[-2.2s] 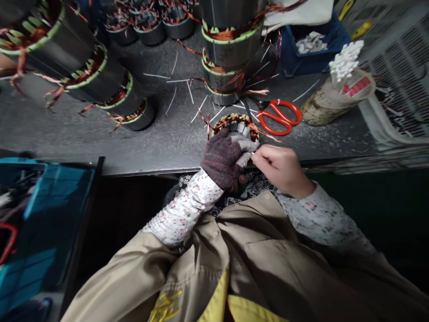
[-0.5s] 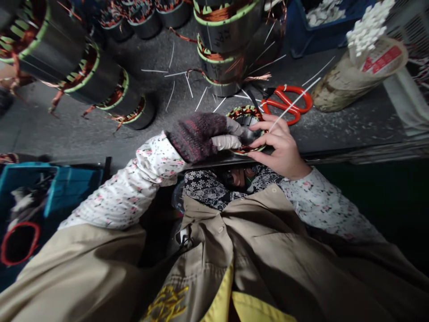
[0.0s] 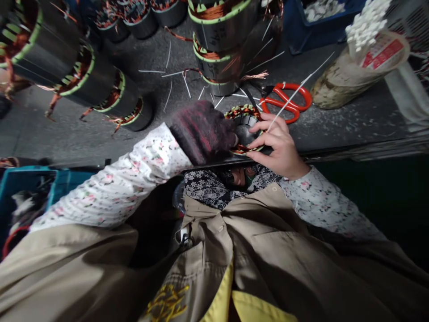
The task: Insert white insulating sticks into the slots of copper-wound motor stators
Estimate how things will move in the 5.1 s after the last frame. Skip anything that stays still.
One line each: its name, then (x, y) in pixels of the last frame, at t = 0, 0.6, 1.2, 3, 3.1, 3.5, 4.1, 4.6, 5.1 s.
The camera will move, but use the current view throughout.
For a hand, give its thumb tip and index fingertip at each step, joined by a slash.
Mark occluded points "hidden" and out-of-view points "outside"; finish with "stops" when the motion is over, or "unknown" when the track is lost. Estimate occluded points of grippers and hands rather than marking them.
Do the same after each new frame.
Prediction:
copper-wound motor stator: (244, 131) (239, 132) (234, 133) (231, 133) (232, 132) (234, 130) (245, 131) stops
white plastic stick: (290, 101) (266, 101) (268, 89) (269, 83) (270, 82) (284, 66) (282, 74) (280, 76) (276, 78)
white plastic stick: hidden hidden hidden hidden (260, 152) (254, 123) (252, 101) (252, 101) (243, 105)
left hand: (227, 145)/(228, 142) (243, 154)/(242, 146) (247, 152)/(241, 148) (250, 147)/(246, 143) (249, 149)/(243, 149) (256, 152)/(257, 144) (235, 154)/(240, 142) (235, 149)/(239, 138) (236, 140)/(236, 133)
right hand: (245, 151)/(248, 151) (339, 92)/(336, 95) unknown

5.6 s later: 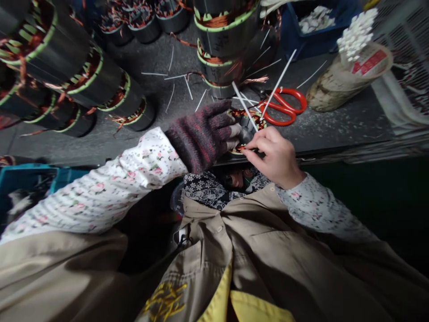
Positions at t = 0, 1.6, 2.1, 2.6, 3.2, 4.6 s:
copper-wound motor stator: (244, 131) (230, 130) stops
white plastic stick: (278, 84) (242, 68) stops
white plastic stick: (245, 106) (227, 99) (226, 99) (227, 100) (226, 97) (227, 96)
white plastic stick: hidden (261, 167) hidden hidden (251, 151) (248, 148)
left hand: (229, 151)/(237, 148) (245, 152)/(243, 119) (244, 152)/(242, 119) (244, 152)/(243, 119) (241, 144)/(242, 140) (243, 147)/(249, 140)
right hand: (242, 150)/(242, 151) (280, 174)/(272, 178) unknown

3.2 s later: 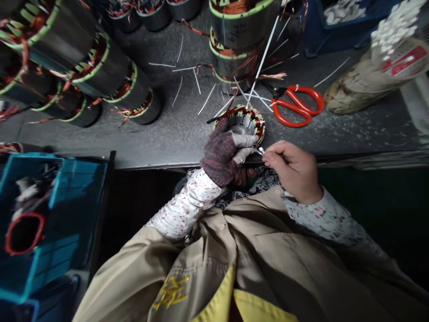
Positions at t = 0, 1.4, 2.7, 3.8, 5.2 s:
copper-wound motor stator: (241, 129) (240, 128) (241, 129) (241, 136) (191, 114)
red-handled scissors: (291, 103) (291, 103) (291, 103) (297, 138) (284, 114)
white plastic stick: (263, 61) (264, 60) (264, 60) (271, 76) hidden
white plastic stick: (241, 92) (242, 91) (242, 92) (246, 105) hidden
white plastic stick: (261, 151) (257, 149) (264, 155) (272, 147) (267, 129)
left hand: (252, 144)/(254, 140) (255, 148)/(262, 140) (253, 153)/(246, 150) (246, 166)/(237, 149) (211, 131)/(200, 122)
right hand: (265, 152)/(264, 162) (256, 147)/(263, 157) (287, 159)/(277, 173) (286, 139)/(286, 120) (287, 125)/(285, 111)

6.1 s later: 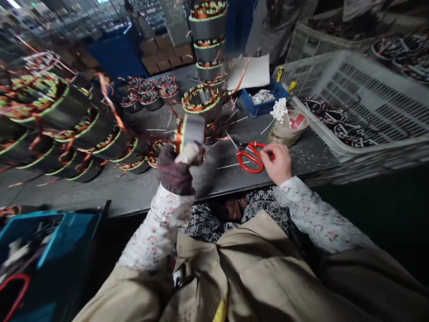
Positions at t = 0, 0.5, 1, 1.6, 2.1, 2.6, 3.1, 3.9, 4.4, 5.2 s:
copper-wound motor stator: (190, 137) (208, 171) (209, 170) (211, 169) (210, 169) (210, 169) (209, 169) (209, 168) (210, 170) (224, 169)
white plastic stick: hidden hidden hidden (230, 191) (225, 183) (240, 181) (224, 185) (218, 183) (229, 183) (232, 152)
left hand: (193, 139)/(190, 140) (199, 177)/(203, 175) (227, 180)/(218, 170) (222, 186)/(216, 168) (225, 184)/(213, 163) (223, 185)/(213, 163) (224, 184)/(212, 162) (218, 182)/(221, 178) (226, 184)/(210, 160) (212, 186)/(215, 182)

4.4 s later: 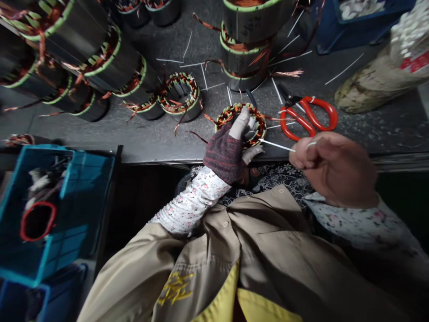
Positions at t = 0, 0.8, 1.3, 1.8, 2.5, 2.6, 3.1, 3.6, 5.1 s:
copper-wound motor stator: (241, 126) (258, 129) (260, 130) (247, 128) (249, 126) (248, 125) (247, 126) (253, 129) (253, 127)
white plastic stick: (280, 147) (284, 101) (276, 96) (263, 87) (268, 86) (267, 85) (263, 87) (275, 91) (256, 82)
white plastic stick: hidden hidden hidden hidden (270, 145) (269, 146) (265, 146) (299, 144) hidden
left hand: (263, 147)/(251, 109) (241, 148)/(243, 144) (256, 158)/(249, 152) (263, 151)/(259, 141) (264, 143)/(266, 135) (264, 141)/(265, 136) (265, 144)/(269, 137) (270, 151)/(261, 148) (268, 154)/(258, 149)
right hand: (306, 137)/(307, 159) (258, 150)/(256, 148) (382, 63)/(398, 62) unknown

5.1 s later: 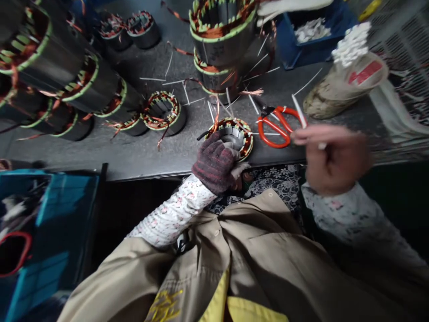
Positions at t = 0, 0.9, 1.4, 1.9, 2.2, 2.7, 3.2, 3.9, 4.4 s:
red-handled scissors: (275, 123) (275, 123) (275, 123) (275, 123) (275, 123) (275, 123) (275, 123) (272, 124) (288, 149)
white plastic stick: (229, 101) (226, 109) (226, 110) (226, 110) (227, 108) (226, 108) (225, 109) hidden hidden
white plastic stick: hidden (229, 100) (230, 102) (229, 102) (231, 101) (230, 102) (229, 101) (239, 105) hidden
white plastic stick: (300, 115) hidden hidden (250, 167) (250, 162) (246, 159) (248, 153) (250, 144) (241, 152)
left hand: (247, 164)/(238, 160) (243, 163)/(244, 135) (242, 164)/(244, 135) (243, 163)/(244, 135) (239, 156)/(243, 139) (243, 160)/(245, 154) (245, 162)/(237, 157) (247, 168)/(242, 148) (243, 176)/(235, 156)

